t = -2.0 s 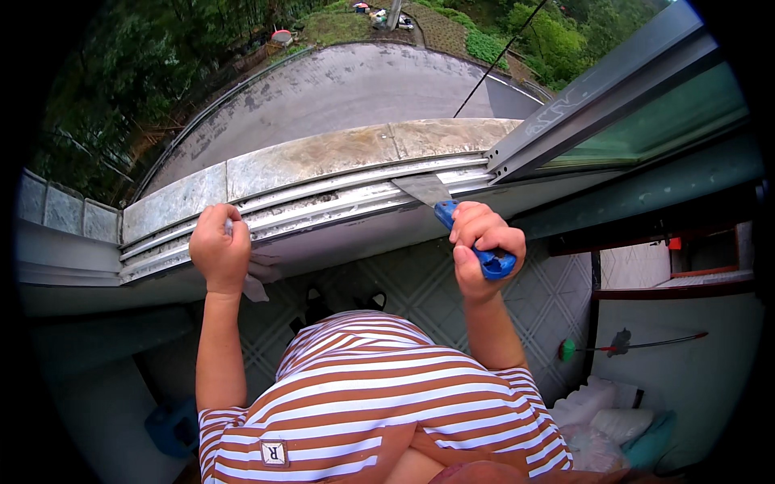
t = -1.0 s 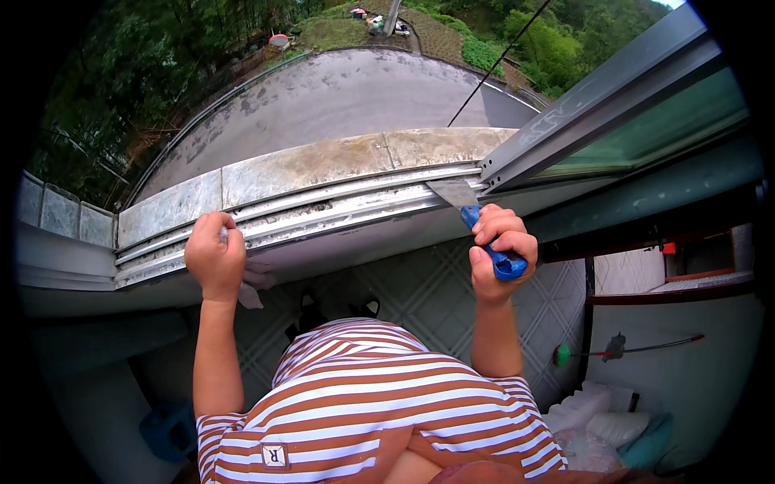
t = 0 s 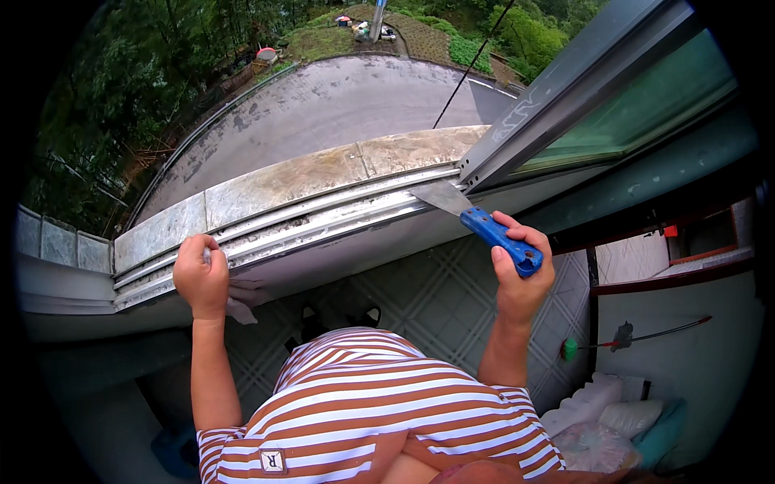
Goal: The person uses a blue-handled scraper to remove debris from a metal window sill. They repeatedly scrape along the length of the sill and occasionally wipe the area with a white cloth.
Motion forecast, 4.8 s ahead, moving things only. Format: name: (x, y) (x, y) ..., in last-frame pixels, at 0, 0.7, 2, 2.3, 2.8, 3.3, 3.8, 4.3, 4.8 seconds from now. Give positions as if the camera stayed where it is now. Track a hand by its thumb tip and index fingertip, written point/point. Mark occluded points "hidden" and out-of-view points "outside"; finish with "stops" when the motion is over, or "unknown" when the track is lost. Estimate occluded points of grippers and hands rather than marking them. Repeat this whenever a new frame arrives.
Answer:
blue-handled scraper: (476, 220) (467, 199) (459, 176) (443, 141) (426, 128) (427, 126) (428, 161) (382, 228) (410, 192)
white cloth: (239, 305) (238, 304) (239, 303) (237, 305) (218, 265) stops
right hand: (492, 249)/(512, 231) (481, 207)/(494, 197) (479, 159)/(496, 154) (450, 100)/(467, 99) (419, 82)/(426, 82) (412, 85)/(420, 82) (440, 122)/(464, 118) (380, 267)/(423, 255) (434, 171)/(459, 168)

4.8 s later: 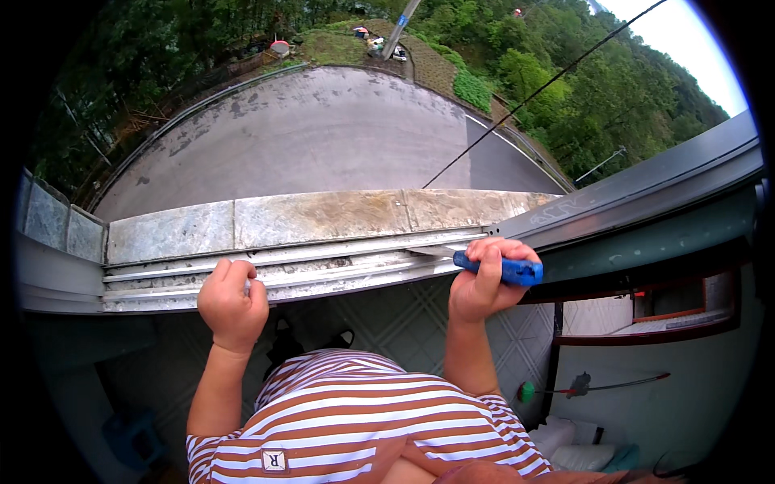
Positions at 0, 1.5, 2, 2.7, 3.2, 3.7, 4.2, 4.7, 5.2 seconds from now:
blue-handled scraper: (466, 260) (418, 286) (377, 293) (358, 183) (362, 187) (373, 129) (320, 208) (493, 249) (476, 317)
white cloth: (247, 288) (200, 329) (162, 306) (156, 299) (160, 296) (161, 298) (163, 299) (161, 298) (156, 295)
left hand: (248, 279)/(251, 280) (176, 316)/(178, 316) (157, 295)/(160, 292) (156, 290)/(159, 284) (159, 289)/(162, 283) (161, 288)/(164, 284) (162, 290)/(165, 286) (163, 290)/(166, 286) (155, 287)/(159, 283)
right hand: (492, 247)/(513, 249) (446, 293)/(476, 298) (392, 331)/(429, 324) (343, 134)/(363, 135) (343, 136)/(361, 138) (366, 66)/(383, 75) (302, 232)/(302, 223) (578, 243)/(575, 234) (516, 385)/(539, 347)

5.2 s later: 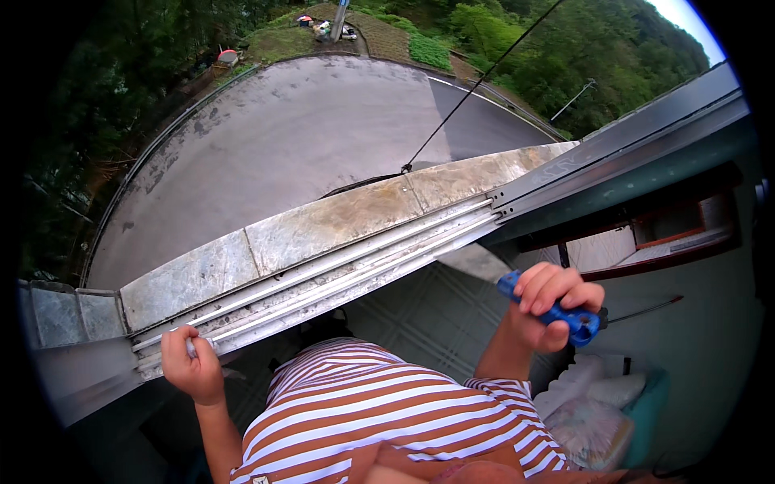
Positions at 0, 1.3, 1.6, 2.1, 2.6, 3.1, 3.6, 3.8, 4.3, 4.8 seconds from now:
blue-handled scraper: (512, 286) (485, 253) (473, 217) (432, 188) (495, 251) (493, 244) (461, 189) (445, 183) (488, 259) (480, 274)
right hand: (560, 338)/(570, 300) (521, 260)/(529, 248) (475, 183)/(497, 175) (415, 141)/(428, 143) (534, 259)/(547, 251) (533, 248)/(544, 241) (454, 146)/(466, 144) (431, 137)/(442, 141) (518, 252)/(539, 250) (498, 291)/(517, 290)

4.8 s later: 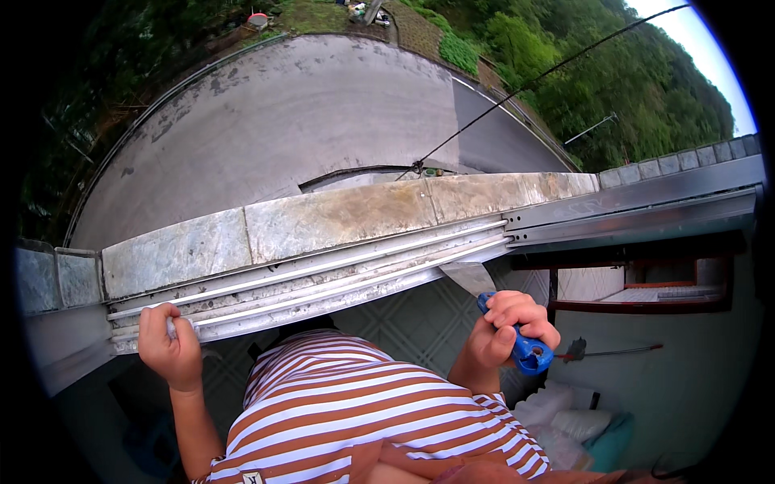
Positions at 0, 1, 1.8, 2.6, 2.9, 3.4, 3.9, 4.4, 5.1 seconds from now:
blue-handled scraper: (490, 306) (464, 310) (421, 208) (453, 321) (432, 333) (424, 334) (422, 293) (390, 233) (375, 211)
white cloth: (172, 327) (174, 330) (176, 332) (171, 326) (182, 331) stops
right hand: (506, 328)/(524, 328) (503, 349)/(519, 328) (412, 149)/(429, 152) (488, 361)/(510, 342) (450, 380)/(484, 362) (460, 385)/(485, 363) (459, 277)/(485, 274) (379, 172)/(407, 170) (356, 146)/(374, 152)

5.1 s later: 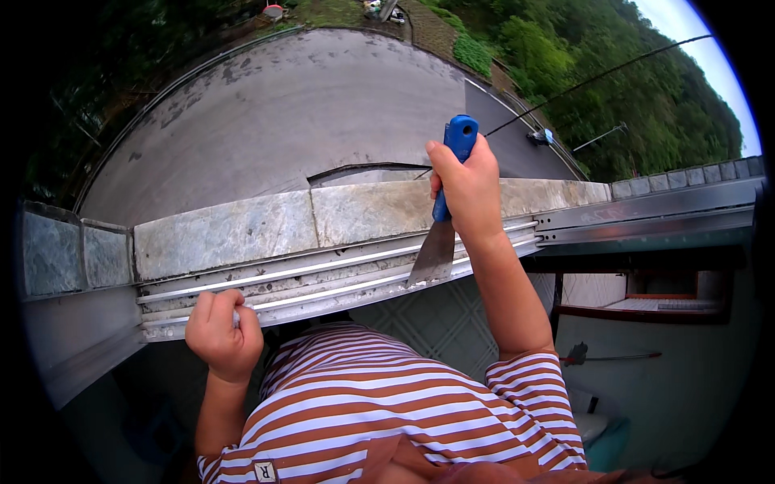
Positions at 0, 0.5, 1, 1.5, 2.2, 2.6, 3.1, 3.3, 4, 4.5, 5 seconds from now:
blue-handled scraper: (443, 204) (445, 195) (454, 96) (541, 122) (549, 296) (546, 301) (525, 301) (516, 307) (485, 326) (473, 320) (464, 257)
white cloth: (236, 318) (239, 319) (245, 317) (241, 313) (234, 314) (227, 311) (221, 315) (220, 312) (225, 312) (228, 314) (237, 316)
left hand: (234, 306)/(239, 300) (234, 306)/(241, 302) (241, 307)/(243, 301) (239, 304)/(242, 298) (232, 302)/(237, 298) (228, 302)/(232, 298) (216, 302)/(223, 300) (217, 301)/(223, 300) (224, 301)/(231, 298) (229, 302)/(235, 300) (233, 304)/(239, 303)
right hand: (431, 143)/(444, 151) (431, 130)/(442, 136) (457, 34)/(468, 45) (583, 97)/(594, 113) (587, 311)/(599, 306) (569, 338)/(580, 320) (550, 346)/(561, 323) (536, 352)/(547, 334) (499, 381)/(517, 356) (484, 359)/(508, 341) (473, 213)/(503, 212)

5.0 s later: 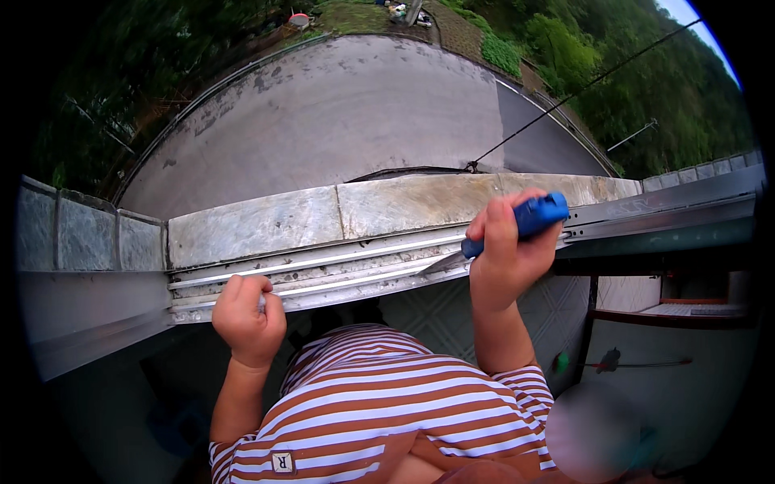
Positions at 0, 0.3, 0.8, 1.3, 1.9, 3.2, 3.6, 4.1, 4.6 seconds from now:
blue-handled scraper: (478, 244) (451, 218) (443, 199) (475, 100) (558, 287) (503, 213) (487, 201) (484, 197) (483, 153)
right hand: (486, 200)/(517, 199) (452, 152)/(468, 157) (425, 134)/(440, 141) (497, 23)/(505, 42) (617, 289)/(622, 284) (511, 158)/(524, 161) (479, 144)/(492, 148) (469, 139)/(483, 146) (462, 92)/(472, 99)

